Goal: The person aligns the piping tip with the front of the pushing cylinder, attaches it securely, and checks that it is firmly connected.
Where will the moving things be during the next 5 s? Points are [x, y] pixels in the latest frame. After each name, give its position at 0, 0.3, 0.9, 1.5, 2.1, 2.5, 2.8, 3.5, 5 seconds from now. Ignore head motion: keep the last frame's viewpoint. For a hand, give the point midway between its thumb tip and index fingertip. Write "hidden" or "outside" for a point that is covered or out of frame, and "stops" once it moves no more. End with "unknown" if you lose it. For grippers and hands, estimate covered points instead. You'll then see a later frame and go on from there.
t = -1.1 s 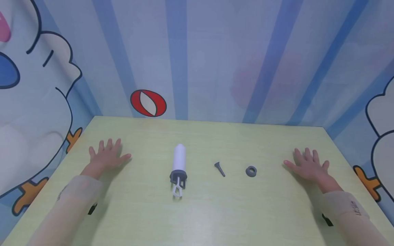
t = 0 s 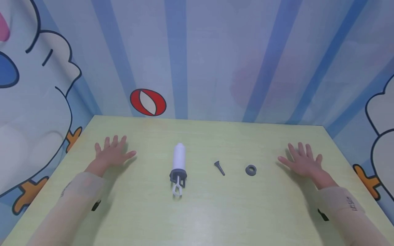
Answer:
left hand: [136, 143] [141, 142] [157, 141] [175, 144] unknown

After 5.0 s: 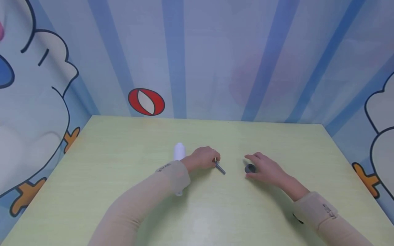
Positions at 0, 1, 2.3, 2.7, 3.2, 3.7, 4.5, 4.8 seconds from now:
slender gray piping tip: [220, 167] [220, 160] [216, 153] [217, 152] [219, 153] [220, 156] [229, 158] [229, 158]
gray coupler ring: [250, 169] [250, 168] [236, 156] [231, 156] [227, 157] [226, 157] stops
left hand: [214, 161] [215, 154] [210, 148] [211, 148] [213, 151] [216, 153] [219, 155] [220, 155]
right hand: [242, 163] [244, 166] [233, 155] [227, 154] [224, 154] [222, 155] stops

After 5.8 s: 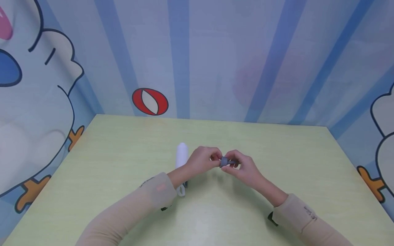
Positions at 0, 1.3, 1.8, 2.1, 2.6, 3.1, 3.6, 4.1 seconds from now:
left hand: [220, 159] [208, 154] [197, 151] [193, 150] [189, 146] [189, 147] [189, 148] [194, 148]

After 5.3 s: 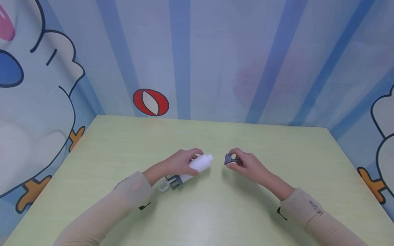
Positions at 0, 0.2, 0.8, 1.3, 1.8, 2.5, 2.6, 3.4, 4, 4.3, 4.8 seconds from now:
slender gray piping tip: [233, 160] [233, 161] [228, 164] [225, 165] stops
gray coupler ring: [228, 159] [227, 160] [222, 164] [219, 166] stops
right hand: [224, 158] [224, 159] [219, 163] [217, 164] [214, 165] [215, 165] [215, 165] [215, 166] [214, 162] stops

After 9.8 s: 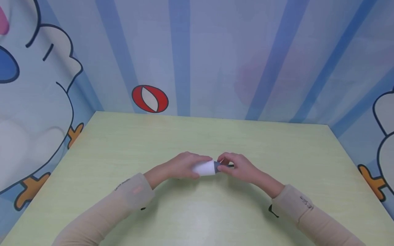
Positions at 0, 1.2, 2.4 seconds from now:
slender gray piping tip: [228, 165] [225, 166] [225, 175]
gray coupler ring: [217, 167] [218, 166] [218, 175]
right hand: [215, 162] [216, 163] [216, 172]

